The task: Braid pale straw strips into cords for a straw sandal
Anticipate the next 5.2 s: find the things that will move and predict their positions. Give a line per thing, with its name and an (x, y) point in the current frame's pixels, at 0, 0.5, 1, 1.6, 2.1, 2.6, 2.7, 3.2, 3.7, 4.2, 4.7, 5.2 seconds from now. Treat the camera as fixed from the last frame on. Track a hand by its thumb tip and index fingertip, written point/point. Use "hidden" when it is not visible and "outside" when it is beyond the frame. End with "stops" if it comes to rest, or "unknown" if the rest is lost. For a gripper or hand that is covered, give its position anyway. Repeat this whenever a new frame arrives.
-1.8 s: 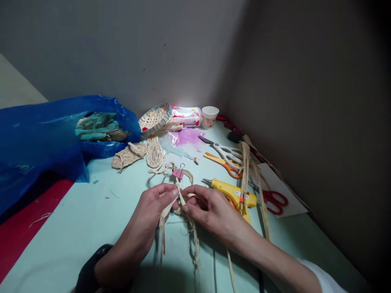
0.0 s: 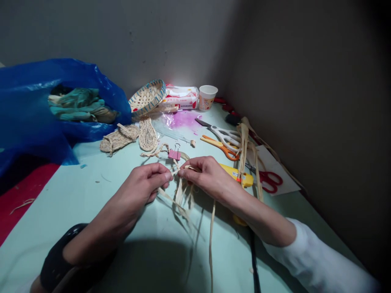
long thin straw strip: (212, 226) (213, 227) (241, 235) (256, 220) (210, 226) (198, 225) (199, 225) (210, 223) (216, 229) (217, 231) (219, 231) (234, 219)
left hand: (175, 174)/(172, 182) (174, 174)/(171, 177) (177, 172)/(174, 178) (178, 173)/(174, 179) (177, 175)/(176, 180) (171, 179)/(174, 187) (176, 185)/(178, 191) (176, 175)/(176, 180) (178, 176)/(174, 174) (173, 178)/(174, 182) (178, 177)/(177, 185) (179, 173)/(175, 179)
right hand: (181, 172)/(181, 180) (177, 174)/(181, 188) (190, 181)/(193, 193) (218, 159)/(207, 156) (180, 174)/(182, 185) (184, 175)/(185, 185) (181, 175)/(185, 185) (179, 175)/(178, 184) (178, 179)/(170, 181) (179, 180)/(175, 182) (177, 182)/(173, 175) (201, 164)/(205, 175)

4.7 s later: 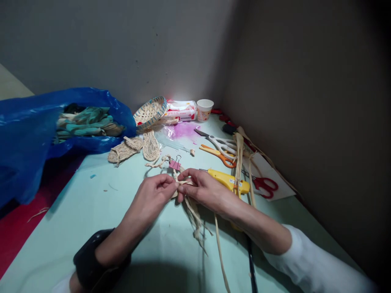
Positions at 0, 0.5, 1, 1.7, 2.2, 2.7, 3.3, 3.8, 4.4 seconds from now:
long thin straw strip: (218, 236) (231, 223) (221, 228) (227, 232) (271, 241) (233, 280) (243, 238) (238, 249) (197, 240)
left hand: (179, 185)/(178, 192) (179, 181)/(177, 186) (180, 182)/(175, 187) (178, 180)/(173, 188) (181, 180)/(175, 187) (182, 184)/(182, 186) (180, 185)/(179, 185) (179, 186)/(177, 183) (179, 185)/(178, 177)
right hand: (178, 190)/(174, 183) (199, 172)/(203, 182) (196, 171)/(194, 172) (186, 189)/(189, 199) (203, 198)/(213, 206) (184, 222)/(189, 229) (192, 177)/(190, 183) (189, 181)/(183, 180) (184, 186)/(185, 191)

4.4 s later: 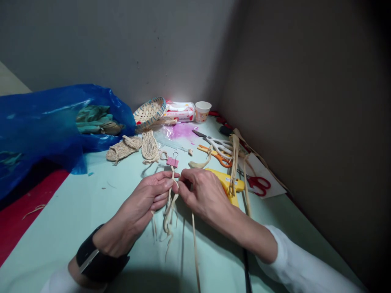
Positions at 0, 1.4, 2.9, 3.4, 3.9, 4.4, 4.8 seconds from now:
long thin straw strip: (194, 236) (187, 234) (207, 246) (216, 248) (241, 247) (243, 244) hidden
left hand: (178, 183)/(176, 175) (178, 181)/(174, 183) (169, 198)/(174, 200) (176, 213)/(179, 208) (179, 190)/(176, 192) (178, 183)/(173, 190) (169, 189)/(173, 194)
right hand: (182, 184)/(183, 189) (178, 189)/(176, 195) (176, 191)/(172, 199) (177, 189)/(174, 196) (180, 188)/(177, 196) (181, 187)/(180, 194) (182, 191)/(177, 194)

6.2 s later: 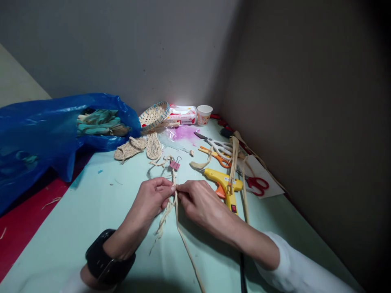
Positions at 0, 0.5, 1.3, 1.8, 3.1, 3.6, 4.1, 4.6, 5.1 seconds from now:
wide curled straw strip: (205, 164) (205, 164) (205, 164) (205, 164) (205, 164) (205, 164) (205, 164) (205, 164) (194, 163)
long thin straw strip: (185, 244) (181, 243) (184, 243) (179, 255) (149, 248) (144, 258) (146, 248) (149, 242) (147, 240)
left hand: (179, 186)/(175, 188) (179, 188)/(174, 187) (171, 186)/(172, 182) (177, 197)/(177, 202) (181, 182)/(175, 187) (179, 183)/(174, 195) (178, 182)/(176, 193) (178, 182)/(176, 193) (179, 183)/(173, 193)
right hand: (182, 195)/(178, 203) (176, 186)/(175, 185) (178, 184)/(177, 193) (177, 184)/(182, 195) (183, 183)/(181, 189) (186, 193)/(187, 195) (196, 186)/(199, 194) (223, 150)/(219, 152) (194, 167)/(195, 169)

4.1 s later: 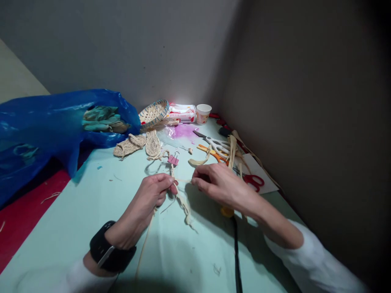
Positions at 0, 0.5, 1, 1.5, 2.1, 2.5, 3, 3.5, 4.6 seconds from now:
wide curled straw strip: (203, 160) (203, 160) (193, 160) (236, 146) (226, 204) (212, 211) (189, 171) (191, 173) (188, 187)
right hand: (195, 182)/(197, 190) (221, 148)/(217, 150) (193, 164)/(194, 166) (242, 142)/(242, 142) (204, 169)/(198, 178) (183, 182)/(183, 189) (191, 172)/(187, 173) (188, 174)/(189, 176) (184, 181)/(190, 187)

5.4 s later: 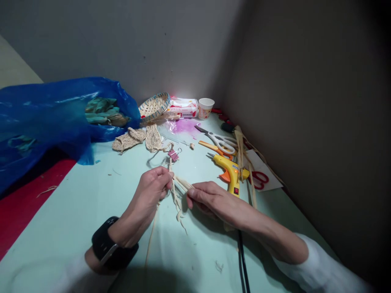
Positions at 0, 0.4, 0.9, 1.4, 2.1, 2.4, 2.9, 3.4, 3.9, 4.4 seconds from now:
wide curled straw strip: (186, 186) (198, 193) (208, 219) (210, 226) hidden hidden hidden (182, 221) (181, 223) (193, 220)
left hand: (175, 172)/(170, 181) (174, 176)/(170, 185) (174, 176)/(171, 185) (176, 174)/(173, 184) (177, 178)/(177, 182) (178, 175)/(178, 182) (178, 175)/(176, 181) (178, 176)/(176, 174) (173, 183)/(175, 174) (178, 190)/(180, 198)
right hand: (187, 190)/(189, 210) (213, 209)/(224, 225) (177, 186)/(178, 189) (186, 183)/(185, 192) (185, 189)/(182, 190) (184, 192)/(177, 188) (175, 192)/(176, 188) (173, 175)/(174, 186) (176, 177)/(174, 190) (177, 176)/(177, 187)

